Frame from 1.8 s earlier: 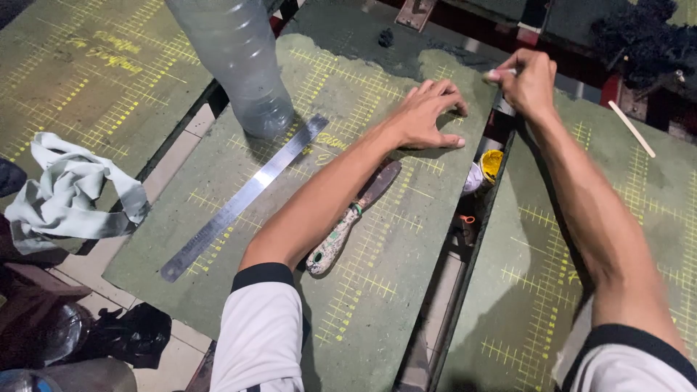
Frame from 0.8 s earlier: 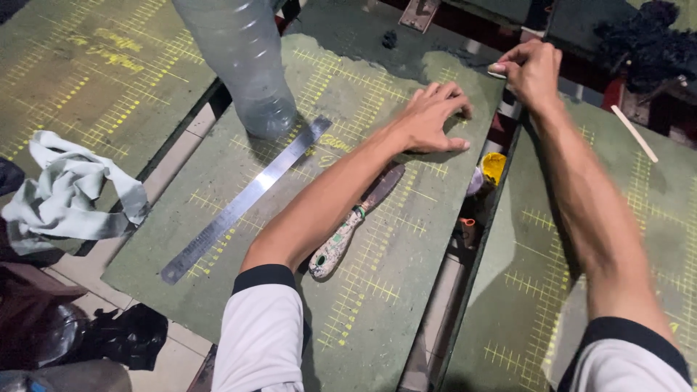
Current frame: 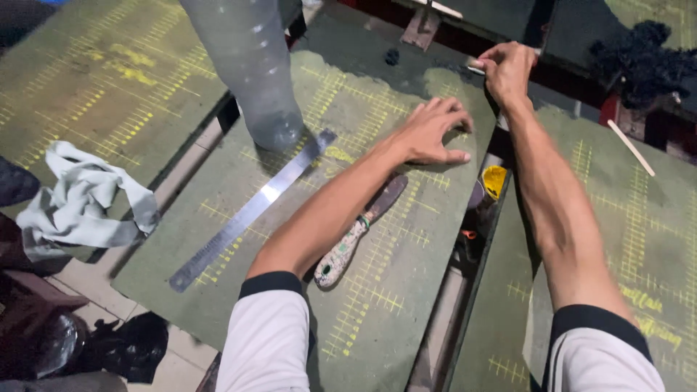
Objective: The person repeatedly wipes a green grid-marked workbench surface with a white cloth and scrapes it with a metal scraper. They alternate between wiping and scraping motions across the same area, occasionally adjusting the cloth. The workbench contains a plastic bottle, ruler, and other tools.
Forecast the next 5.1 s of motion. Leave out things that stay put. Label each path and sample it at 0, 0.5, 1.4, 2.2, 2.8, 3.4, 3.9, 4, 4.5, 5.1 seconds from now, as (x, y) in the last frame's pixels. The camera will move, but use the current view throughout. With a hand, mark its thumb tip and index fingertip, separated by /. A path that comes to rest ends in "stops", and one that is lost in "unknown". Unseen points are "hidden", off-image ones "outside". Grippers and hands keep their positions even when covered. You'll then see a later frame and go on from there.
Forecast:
small white cloth: (476, 66) (462, 74) (480, 88) (456, 101) (422, 95) (399, 68) (404, 141) (404, 138) (405, 127) (405, 127)
metal scraper with paint-speckled handle: (362, 225) (362, 225) (362, 225) (362, 225) (359, 228) (421, 184) (539, 118) (534, 116) (518, 123) (522, 114)
left hand: (466, 158)/(468, 133) (471, 158)/(469, 127) (468, 157)/(470, 126) (452, 93)/(437, 57) (427, 71)/(423, 64) (411, 23)/(420, 50) (425, 135)/(419, 127) (427, 140)/(420, 128) (505, 182)/(499, 147) (506, 178)/(496, 133)
right hand: (474, 57)/(478, 59) (467, 68)/(465, 65) (477, 84)/(483, 81) (445, 83)/(453, 78) (379, 238)/(358, 220) (427, 168)/(436, 180) (521, 109)/(518, 96) (519, 109)/(511, 99) (513, 117)/(494, 100) (516, 111)/(499, 91)

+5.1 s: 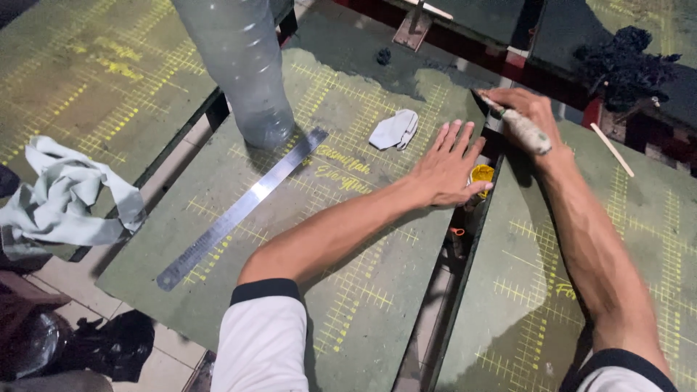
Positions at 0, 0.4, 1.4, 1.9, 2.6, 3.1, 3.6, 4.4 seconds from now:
metal scraper with paint-speckled handle: (510, 119) (510, 115) (519, 116) (522, 118) (517, 109) (521, 112) (508, 119) (485, 113)
right hand: (504, 116)/(488, 95) (497, 120)/(486, 95) (507, 109)/(490, 101) (508, 104)/(493, 104) (505, 103)/(493, 94) (509, 100)/(495, 95) (507, 114)/(487, 95) (472, 108)/(468, 97)

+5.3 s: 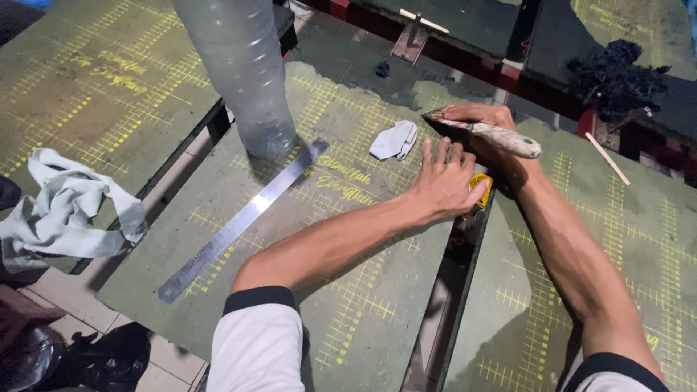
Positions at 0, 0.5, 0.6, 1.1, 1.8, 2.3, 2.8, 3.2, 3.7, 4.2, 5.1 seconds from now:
metal scraper with paint-speckled handle: (476, 130) (464, 124) (462, 126) (468, 118) (474, 118) (455, 113) (444, 114) (444, 120) (441, 123) (463, 108) (458, 115)
right hand: (468, 138)/(445, 121) (460, 125)/(436, 113) (451, 125)/(435, 111) (461, 122)/(432, 105) (466, 113)/(435, 111) (447, 107)/(422, 103) (435, 114)/(417, 102) (436, 130)/(413, 111) (439, 126)/(410, 110) (437, 98)/(430, 91) (449, 116)/(422, 109)

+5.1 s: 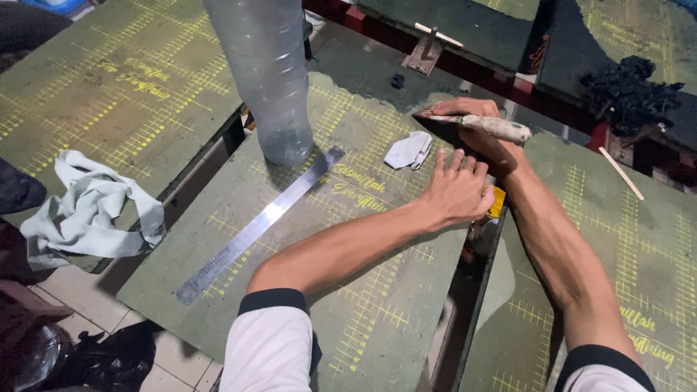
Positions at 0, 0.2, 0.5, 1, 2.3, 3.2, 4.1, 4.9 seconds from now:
small white cloth: (408, 151) (408, 151) (408, 151) (408, 151) (408, 151) (516, 70) (501, 115) (491, 116)
metal scraper with paint-speckled handle: (467, 122) (453, 118) (449, 127) (453, 125) (487, 66) (393, 138) (381, 156) (381, 156)
left hand: (488, 190)/(477, 170) (492, 191)/(479, 174) (487, 190)/(478, 169) (484, 190)/(477, 169) (446, 66)/(432, 65) (365, 150)/(358, 137) (408, 168)/(407, 150) (483, 189)/(477, 172)
right hand: (459, 123)/(432, 116) (443, 120)/(424, 110) (446, 132)/(420, 118) (449, 126)/(421, 113) (423, 96)/(420, 86) (501, 63)/(515, 67) (509, 100)/(502, 95) (484, 123)/(486, 113)

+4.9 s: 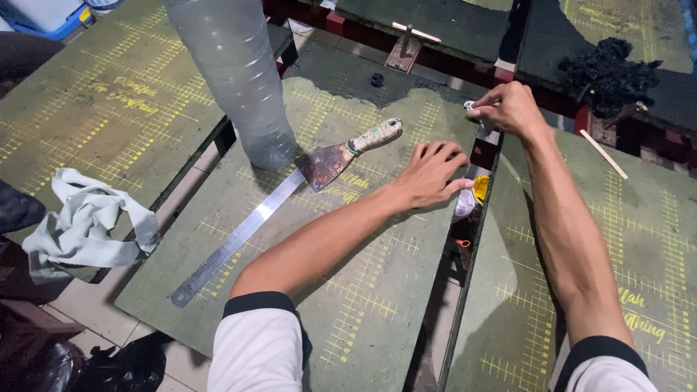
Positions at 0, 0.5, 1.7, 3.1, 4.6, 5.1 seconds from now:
small white cloth: (475, 110) (473, 116) (464, 101) (457, 77) (452, 82) (451, 90)
left hand: (471, 182)/(465, 165) (472, 182)/(469, 165) (482, 193)/(474, 150) stops
right hand: (470, 116)/(471, 107) (467, 121)/(465, 112) (469, 95)/(470, 99) (464, 70)/(461, 73) (457, 75)/(456, 78) (449, 84)/(457, 87)

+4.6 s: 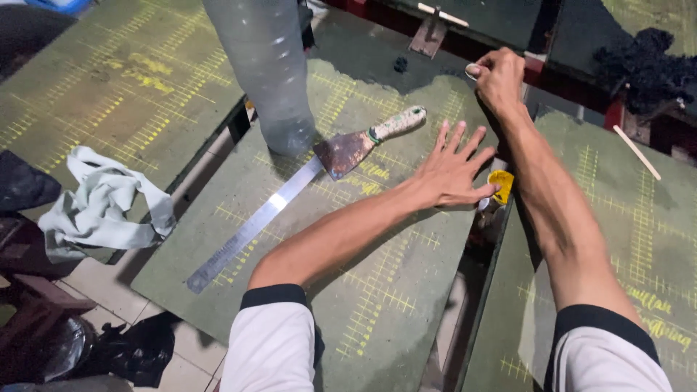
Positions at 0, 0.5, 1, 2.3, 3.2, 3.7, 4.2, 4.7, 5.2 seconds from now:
small white cloth: (473, 72) (470, 80) (495, 97) (495, 88) (472, 76) (497, 90) (473, 68) (446, 84) (386, 45)
left hand: (498, 185)/(496, 148) (500, 186)/(494, 143) (499, 182)/(496, 143) (495, 186)/(493, 148) (501, 193)/(495, 146) (496, 189)/(495, 147) (495, 173)/(488, 141) (443, 79)/(429, 64) (371, 35)/(389, 29)
right hand: (478, 64)/(476, 67) (468, 73)/(476, 77) (494, 97)/(497, 95) (490, 92)/(495, 90) (475, 70)/(476, 81) (505, 84)/(507, 84) (481, 62)/(482, 61) (448, 74)/(451, 73) (384, 154)/(389, 131)

